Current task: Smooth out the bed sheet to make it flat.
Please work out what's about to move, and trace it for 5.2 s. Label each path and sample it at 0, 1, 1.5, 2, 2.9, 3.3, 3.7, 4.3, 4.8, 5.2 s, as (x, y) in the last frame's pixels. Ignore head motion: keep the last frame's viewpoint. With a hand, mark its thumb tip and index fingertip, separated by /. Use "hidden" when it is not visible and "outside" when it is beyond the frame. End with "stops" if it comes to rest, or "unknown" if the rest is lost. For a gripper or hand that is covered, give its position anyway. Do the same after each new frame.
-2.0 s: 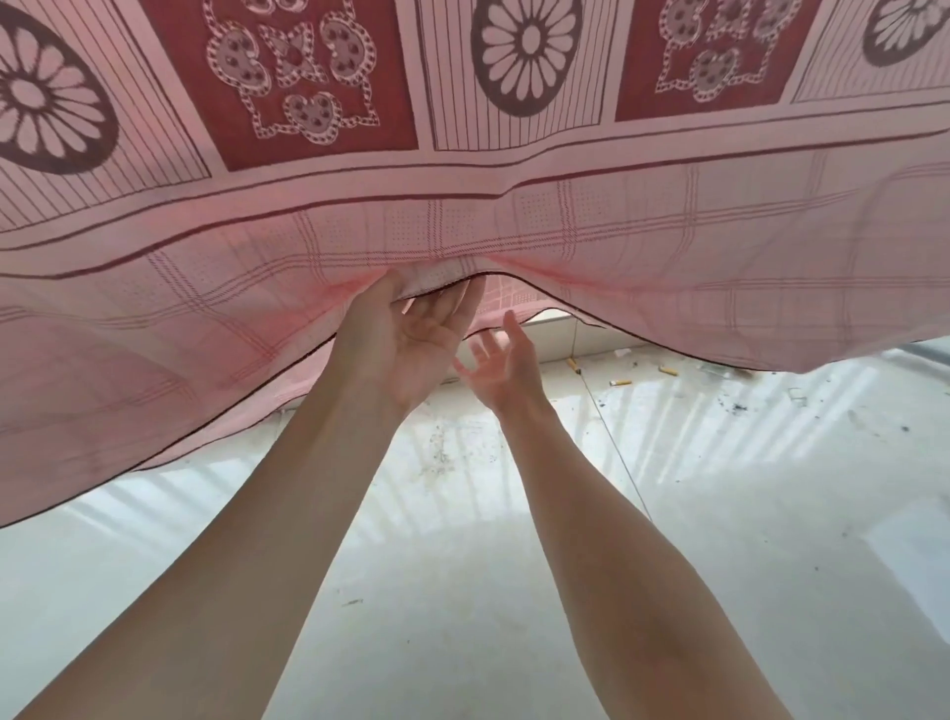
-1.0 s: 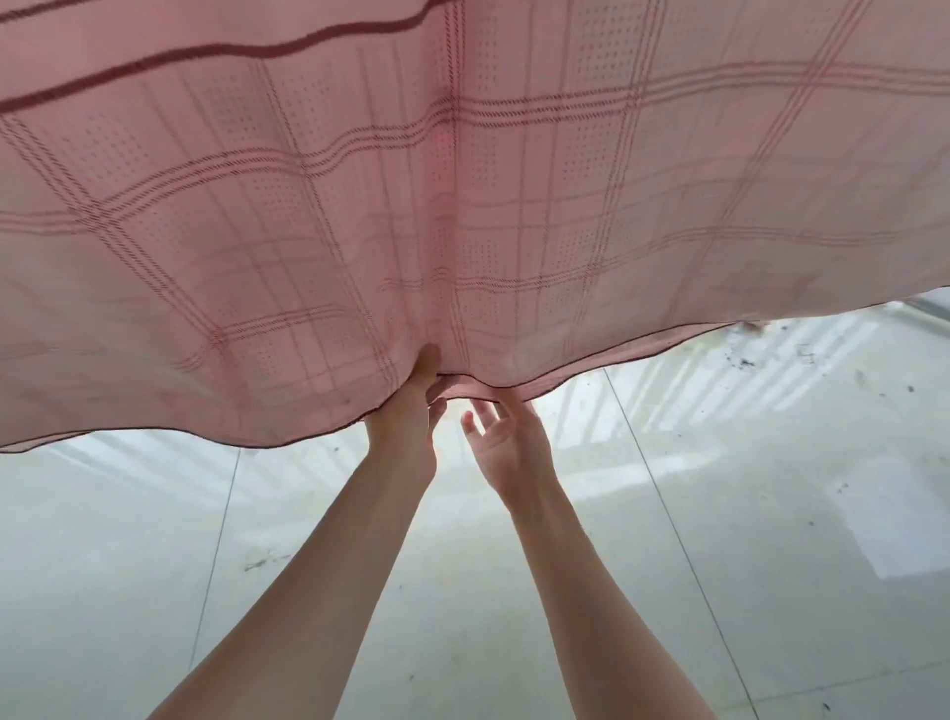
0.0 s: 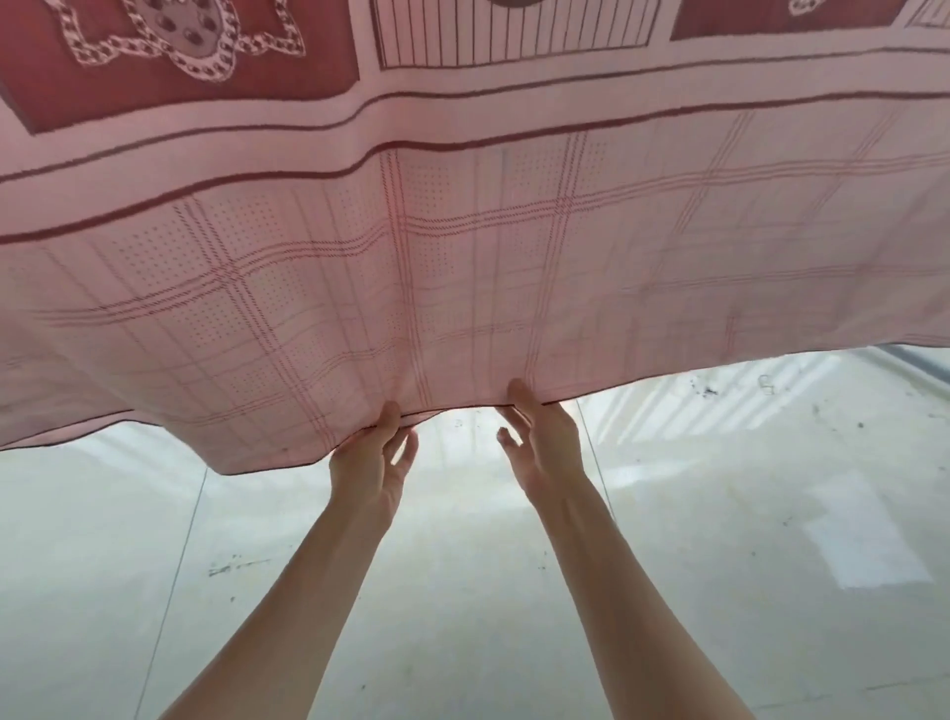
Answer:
pink patterned bed sheet: (460, 200) (593, 160) (593, 160) (832, 106) (807, 174) (807, 185) (799, 186) (816, 176) (893, 164) (920, 160)
left hand: (404, 408)/(392, 402) (672, 468)/(664, 425) (818, 305)/(771, 317) outside (912, 329)/(904, 324) (897, 335)/(900, 340) (896, 341)/(897, 348) (847, 317)/(837, 315) outside outside
right hand: (503, 386)/(506, 377) (858, 541)/(869, 489) (918, 390)/(888, 385) (909, 339)/(850, 339) (875, 347)/(871, 334) (912, 355)/(894, 353) (940, 354)/(936, 348) outside outside outside

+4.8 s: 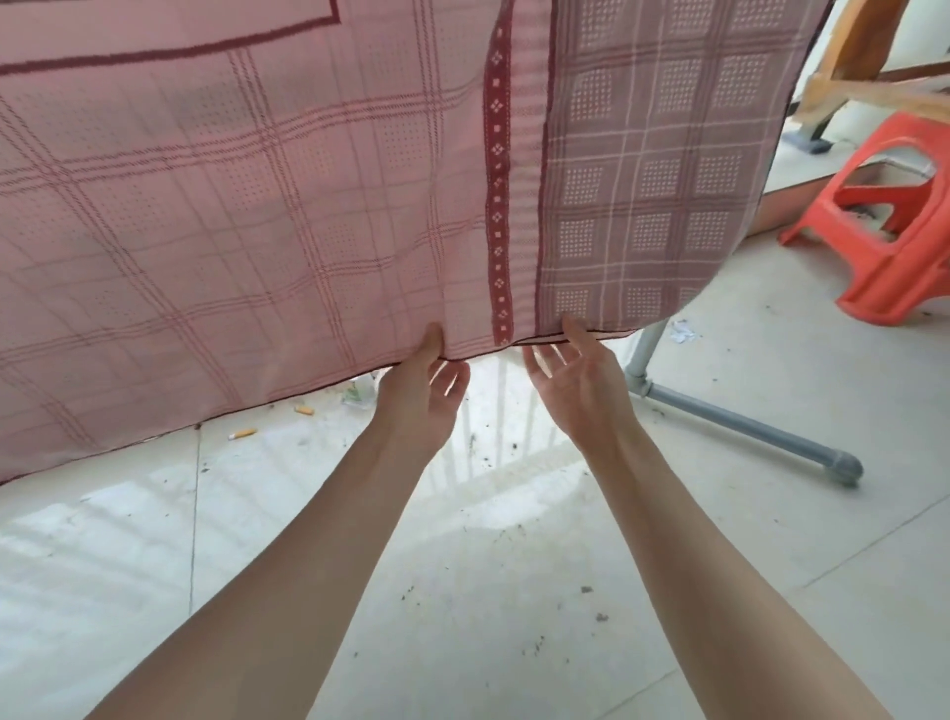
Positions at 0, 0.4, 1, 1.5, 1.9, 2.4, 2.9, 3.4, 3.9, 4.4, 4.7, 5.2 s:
pink patterned bed sheet: (371, 186) (393, 177) (384, 177) (394, 177) (389, 175) (389, 172) (411, 172) (402, 175) outside stops
left hand: (446, 326)/(444, 331) (440, 342)/(439, 347) (444, 346)/(440, 350) (451, 349)/(447, 351) (450, 352)/(446, 351) (453, 355)/(448, 355) (445, 349)/(436, 342) (458, 364)/(466, 364) (273, 588)/(294, 515) unknown
right hand: (555, 318)/(550, 308) (652, 279)/(656, 271) (675, 323)/(661, 316) (740, 290)/(745, 283) (735, 269)/(748, 260) (712, 273)/(706, 270) (693, 316)/(713, 318) (688, 316)/(691, 310) (471, 533)/(513, 476) unknown

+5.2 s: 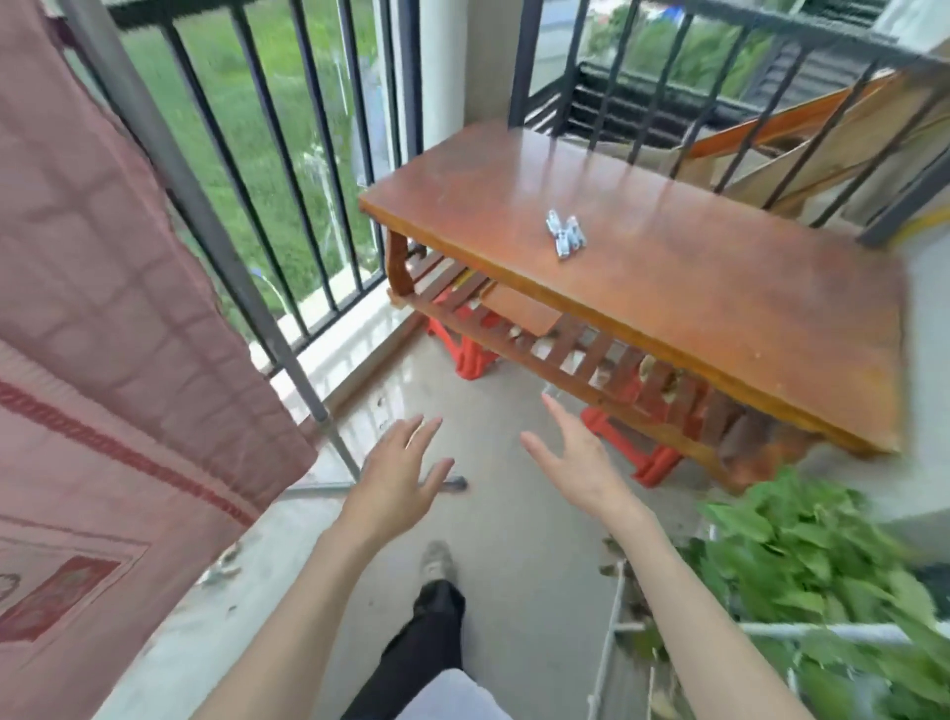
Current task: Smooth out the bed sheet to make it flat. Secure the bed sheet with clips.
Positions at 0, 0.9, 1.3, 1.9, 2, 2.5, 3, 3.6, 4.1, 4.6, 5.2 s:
pink patterned bed sheet: (111, 401) (111, 401) (111, 401) (111, 401) (111, 401) (111, 401) (111, 401) outside outside outside outside
white plastic clip: (563, 246) (563, 246) (561, 244) (517, 240) (492, 241) (373, 252) (263, 196) (161, 124) (174, 158) (199, 158) (257, 150)
white plastic clip: (576, 239) (576, 239) (573, 236) (537, 220) (516, 218) (396, 232) (259, 167) (112, 79) (97, 119) (128, 118) (198, 118)
left hand: (450, 456)/(436, 415) (556, 249)/(548, 243) (568, 247)/(555, 247) (519, 246)/(512, 241) (496, 248)/(487, 244) (366, 259)/(364, 249) (259, 207)/(251, 199) (131, 149)/(110, 143) (114, 166)/(111, 139) (162, 167)/(175, 144) (209, 130)/(218, 128)
right hand: (523, 433)/(544, 391) (598, 232)/(600, 233) (572, 236)/(580, 238) (541, 215)/(533, 219) (518, 215)/(507, 213) (372, 232)/(379, 244) (255, 179)/(250, 199) (122, 110)/(120, 118) (129, 150)/(109, 159) (134, 145)/(156, 132) (199, 136)/(218, 123)

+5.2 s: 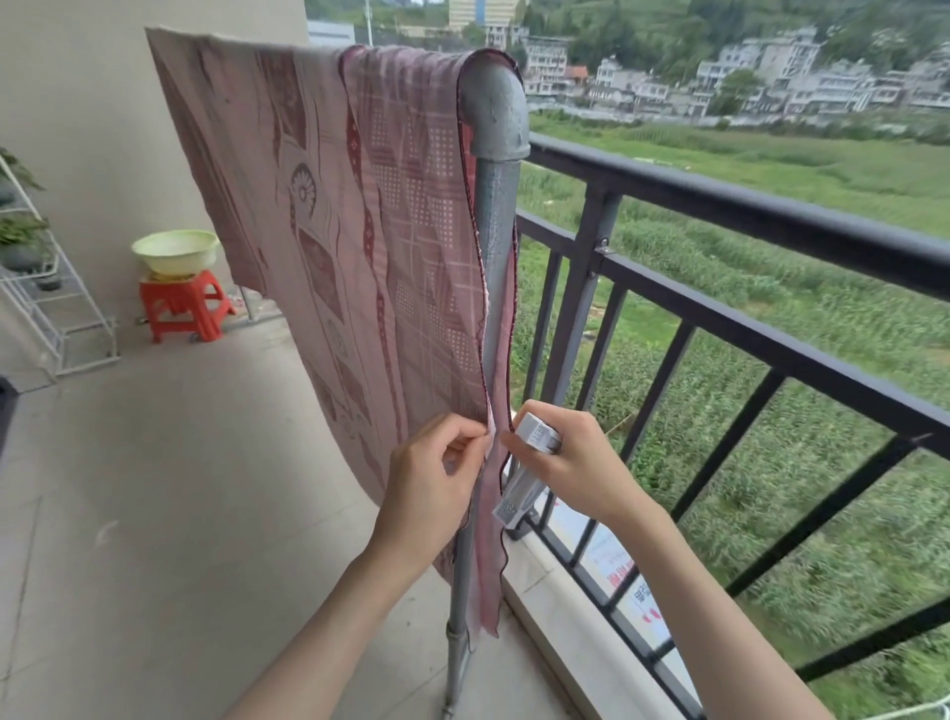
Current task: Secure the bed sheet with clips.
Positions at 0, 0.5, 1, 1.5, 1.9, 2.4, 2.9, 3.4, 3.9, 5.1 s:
pink patterned bed sheet: (356, 252) (355, 249) (349, 262) (347, 265) (365, 260) (368, 271) (364, 265) (362, 253) (362, 255) (423, 355)
white plastic clip: (518, 497) (519, 513) (553, 449) (527, 312) (570, 302) (565, 423) (533, 455) (543, 465) (523, 418) (524, 427)
white plastic clip: (537, 435) (541, 452) (586, 382) (572, 229) (635, 216) (628, 421) (594, 458) (599, 477) (573, 441) (504, 561)
left hand: (487, 437)/(490, 444) (505, 416)/(502, 414) (493, 421)/(499, 428) (493, 414)/(496, 424) (505, 408)/(510, 417) (496, 434)/(501, 434) (503, 428)/(505, 434) (501, 428)/(502, 434) (505, 445)/(508, 435) (444, 558)/(441, 565)
right hand: (505, 435)/(532, 453) (519, 455)/(494, 442) (538, 374)/(543, 398) (519, 236)/(517, 246) (589, 227)/(584, 241) (581, 394)/(582, 426) (544, 438)/(555, 462) (543, 481)/(552, 510) (533, 435)/(570, 466) (497, 574)/(499, 580)

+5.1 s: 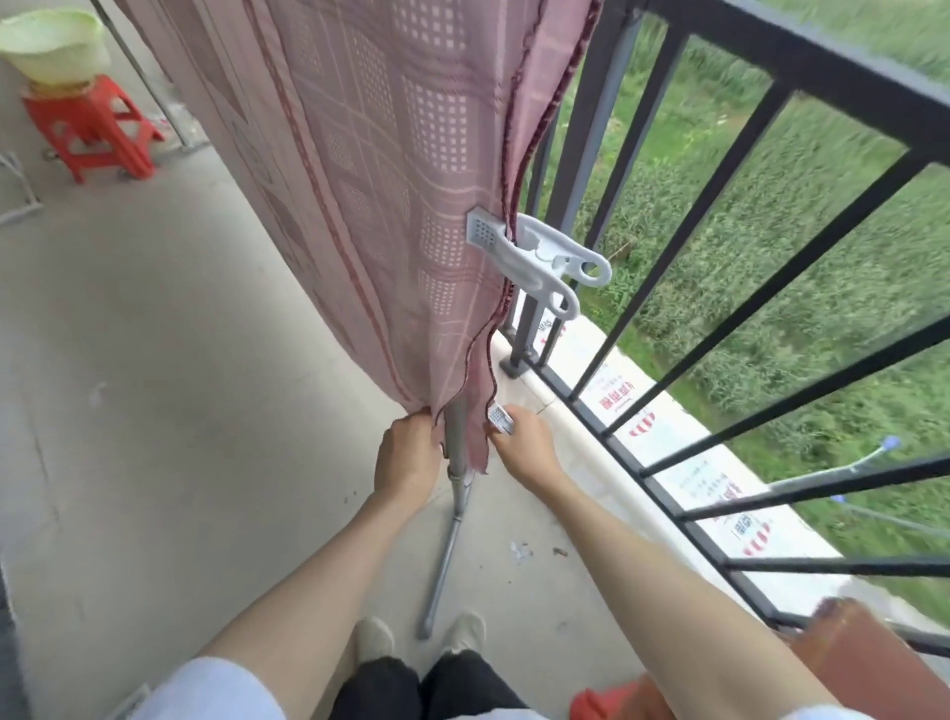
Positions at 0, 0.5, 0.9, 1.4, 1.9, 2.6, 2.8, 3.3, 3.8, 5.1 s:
pink patterned bed sheet: (378, 163) (394, 192) (381, 190) (364, 188) (349, 174) (345, 176) (344, 175) (429, 8) stops
white plastic clip: (502, 420) (536, 439) (494, 456) (491, 460) (483, 483) (479, 485) (474, 480) (475, 472) stops
left hand: (432, 421)/(430, 428) (393, 488)/(400, 480) (433, 483)/(430, 486) (467, 453)/(466, 458) (459, 437)/(466, 465) (460, 447)/(459, 466) (458, 447)/(455, 470) (461, 476)/(463, 476) outside outside
right hand: (494, 432)/(497, 438) (520, 437)/(527, 448) (486, 466)/(491, 473) (477, 483)/(459, 465) (482, 507)/(485, 500) (489, 493)/(478, 498) (483, 485)/(473, 489) (503, 475)/(475, 493) outside outside

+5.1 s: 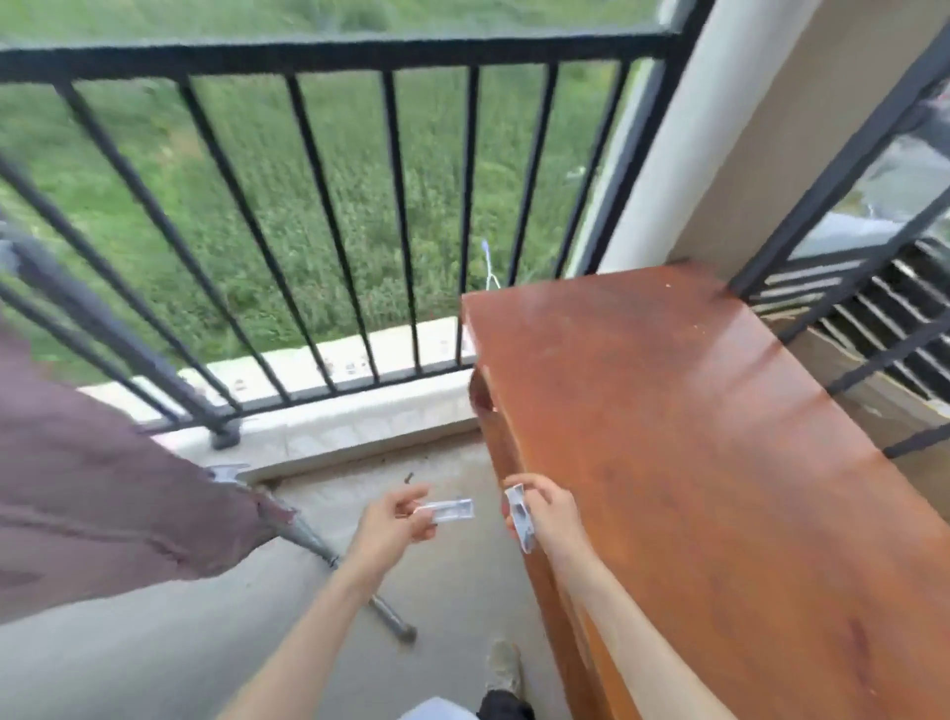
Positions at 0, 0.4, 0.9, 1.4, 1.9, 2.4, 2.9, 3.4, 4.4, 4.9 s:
white plastic clip: (447, 511) outside hidden hidden hidden hidden hidden hidden hidden hidden
white plastic clip: (521, 517) outside hidden hidden hidden hidden hidden hidden hidden hidden
left hand: (425, 518)/(428, 497) outside unknown
right hand: (527, 500)/(504, 494) outside unknown

